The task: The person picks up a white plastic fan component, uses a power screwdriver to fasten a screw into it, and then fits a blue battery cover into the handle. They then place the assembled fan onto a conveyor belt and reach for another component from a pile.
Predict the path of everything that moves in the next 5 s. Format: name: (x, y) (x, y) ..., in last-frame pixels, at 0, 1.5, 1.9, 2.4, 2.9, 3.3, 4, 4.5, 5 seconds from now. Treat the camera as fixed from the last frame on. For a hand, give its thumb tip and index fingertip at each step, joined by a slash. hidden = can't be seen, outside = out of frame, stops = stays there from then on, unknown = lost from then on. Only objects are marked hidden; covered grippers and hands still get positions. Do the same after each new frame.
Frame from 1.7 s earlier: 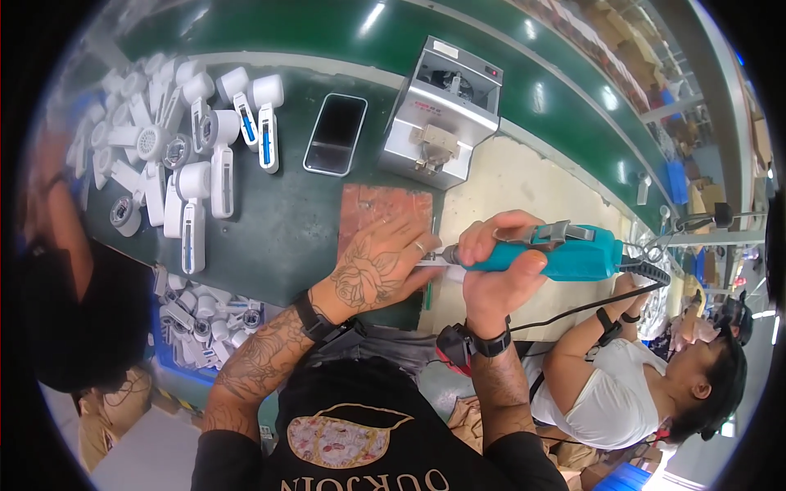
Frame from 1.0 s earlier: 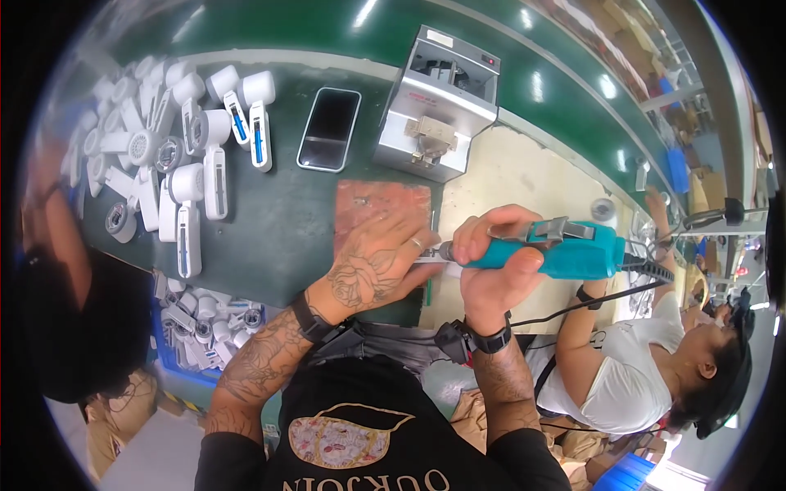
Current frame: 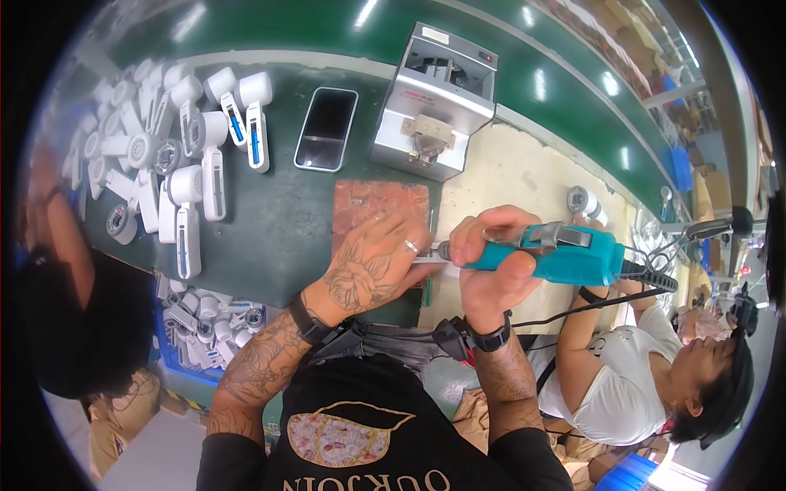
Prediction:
teal power screwdriver: (547, 255) (506, 104) (533, 172) (518, 180) (531, 148) (495, 118) (532, 221) (523, 215) (570, 259)
white handheld fan: (435, 260) (418, 228) (427, 228) (423, 229) (420, 228) (424, 227) (422, 229) (420, 228) (429, 260)
left hand: (430, 268)/(423, 243) (418, 244)/(428, 208) (424, 243)/(426, 203) (423, 244)/(425, 204) (420, 240)/(424, 205) (410, 231)/(421, 204) (414, 238)/(422, 212) (416, 237)/(424, 214) (414, 272)/(419, 243)
right hand: (530, 274)/(489, 209) (470, 93)/(453, 95) (503, 159)/(476, 146) (483, 176)/(464, 174) (490, 128)/(470, 130) (460, 108)/(446, 115) (504, 225)/(477, 196) (486, 220)/(469, 207) (579, 252)/(539, 226)

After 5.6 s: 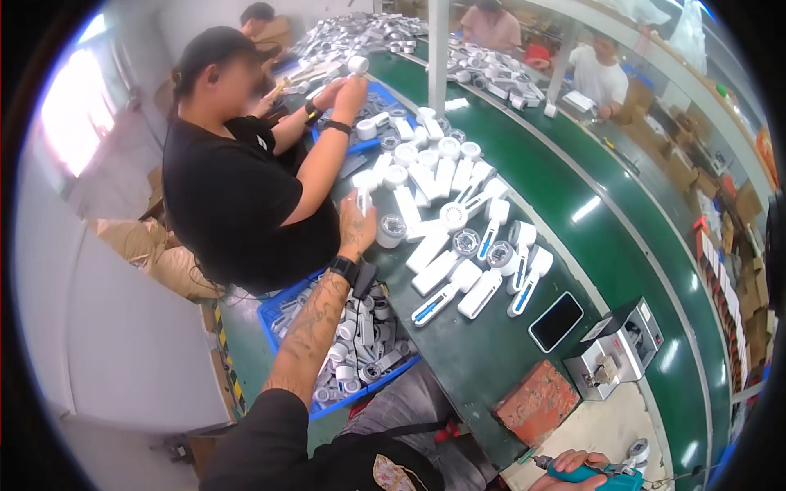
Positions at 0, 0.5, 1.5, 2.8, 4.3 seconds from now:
teal power screwdriver: (596, 476) (579, 467) hidden outside (622, 448)
white handheld fan: (364, 193) (380, 196) stops
white handheld fan: (634, 457) (634, 457) hidden (636, 455) (574, 417)
left hand: (375, 206)/(355, 189) (386, 217)/(374, 200) (444, 379)/(443, 377) (628, 465)/(624, 453) (542, 434)/(560, 421)
right hand: (606, 481)/(591, 457) (596, 478)/(587, 453) (573, 474)/(576, 443) outside (616, 448)/(609, 419)

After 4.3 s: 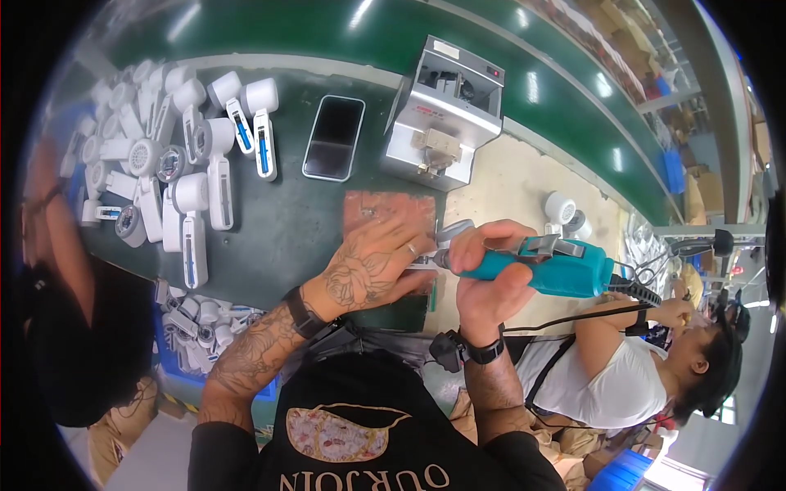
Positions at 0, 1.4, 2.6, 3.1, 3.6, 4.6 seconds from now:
teal power screwdriver: (540, 266) (527, 128) (540, 197) (523, 196) (536, 146) (529, 240)
left hand: (423, 276)/(430, 249) (423, 258)/(426, 216) (429, 255)/(428, 222) (426, 256)/(426, 215) (423, 250)/(423, 222) (418, 252)/(424, 224)
right hand: (529, 282)/(488, 224) (499, 113)/(479, 106) (513, 194)/(482, 172) (494, 195)/(470, 194) (496, 127)/(477, 125) (507, 243)/(482, 219)

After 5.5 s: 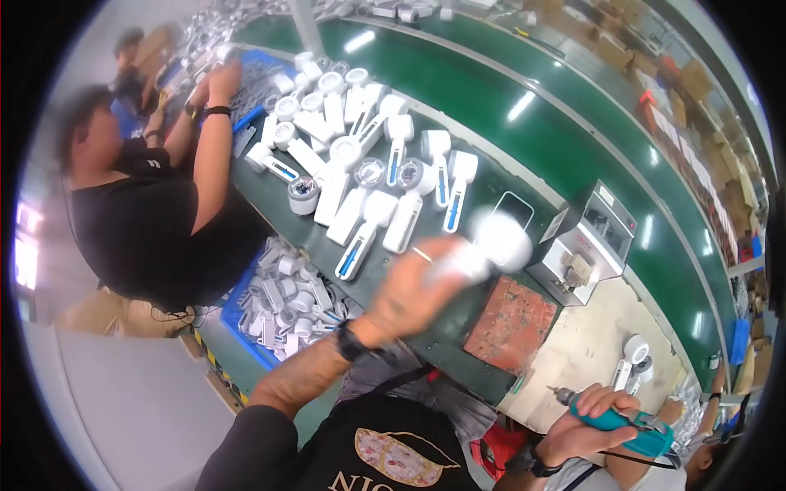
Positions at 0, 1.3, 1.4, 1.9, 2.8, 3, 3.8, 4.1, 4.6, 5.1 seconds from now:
teal power screwdriver: (620, 423) (595, 450) (596, 446) (613, 396) (631, 269) (637, 310) (622, 317) (643, 278) (631, 337) (615, 343)
white handheld fan: (628, 362) (628, 362) (641, 369) (602, 361) (558, 324) stops
left hand: (451, 276)/(448, 244) (621, 368)/(621, 350) (620, 367)/(621, 351) (560, 360)/(571, 347) (533, 342)/(551, 313) (530, 339)/(547, 313) (534, 339)/(551, 308) stops
right hand: (635, 438)/(621, 400) (575, 449)/(586, 423) (586, 448)/(584, 417) (602, 388)/(593, 372) (617, 256)/(605, 251) (621, 295)/(604, 282) (606, 309)/(590, 304) (629, 259)/(614, 252) (622, 332)/(602, 310) (599, 338)/(584, 325)

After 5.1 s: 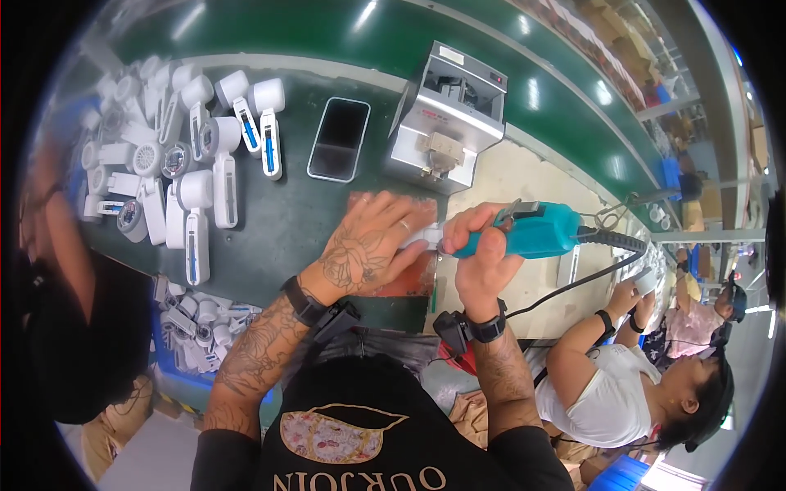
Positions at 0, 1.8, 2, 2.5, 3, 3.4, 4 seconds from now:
teal power screwdriver: (522, 232) (569, 331) (578, 304) (535, 143) (537, 183) (522, 203) (537, 169)
white handheld fan: (570, 264) (534, 237) (489, 235) (431, 239) stops
left hand: (418, 246)/(430, 213) (537, 242)/(535, 229) (480, 243)/(478, 231) (422, 253)/(426, 216) stops
right hand: (495, 235)/(472, 220) (555, 339)/(538, 302) (567, 311)/(541, 276) (509, 131)/(484, 122) (507, 170)/(482, 156) (492, 198)/(472, 188) (505, 152)/(482, 150)

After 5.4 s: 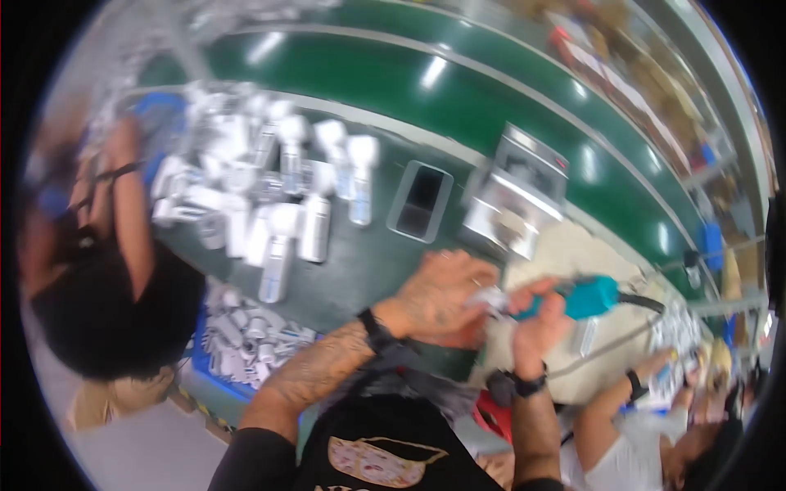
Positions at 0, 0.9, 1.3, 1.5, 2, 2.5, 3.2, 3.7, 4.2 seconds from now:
teal power screwdriver: (575, 301) (578, 382) (577, 415) (586, 420) (613, 346) (575, 212) (580, 263) (566, 266) (573, 218)
white handheld fan: (488, 298) (249, 123) hidden hidden hidden hidden hidden hidden hidden
white handheld fan: (587, 333) (587, 333) (587, 333) (604, 308) (518, 311) (493, 294) (499, 289) (494, 294) (494, 296)
left hand: (479, 310)/(489, 288) (252, 125)/(263, 116) (590, 333)/(581, 310) (591, 320)/(581, 303) (497, 313)/(499, 298) (483, 307)/(495, 277) (484, 301)/(496, 269) (485, 307)/(491, 278) (482, 307)/(495, 277)
right hand: (555, 296)/(538, 287) (555, 389)/(547, 358) (559, 424)/(552, 385) (571, 430)/(566, 391) (604, 354)/(582, 316) (555, 202)/(541, 193) (559, 257)/(539, 244) (546, 257)/(531, 256) (549, 205)/(536, 202)

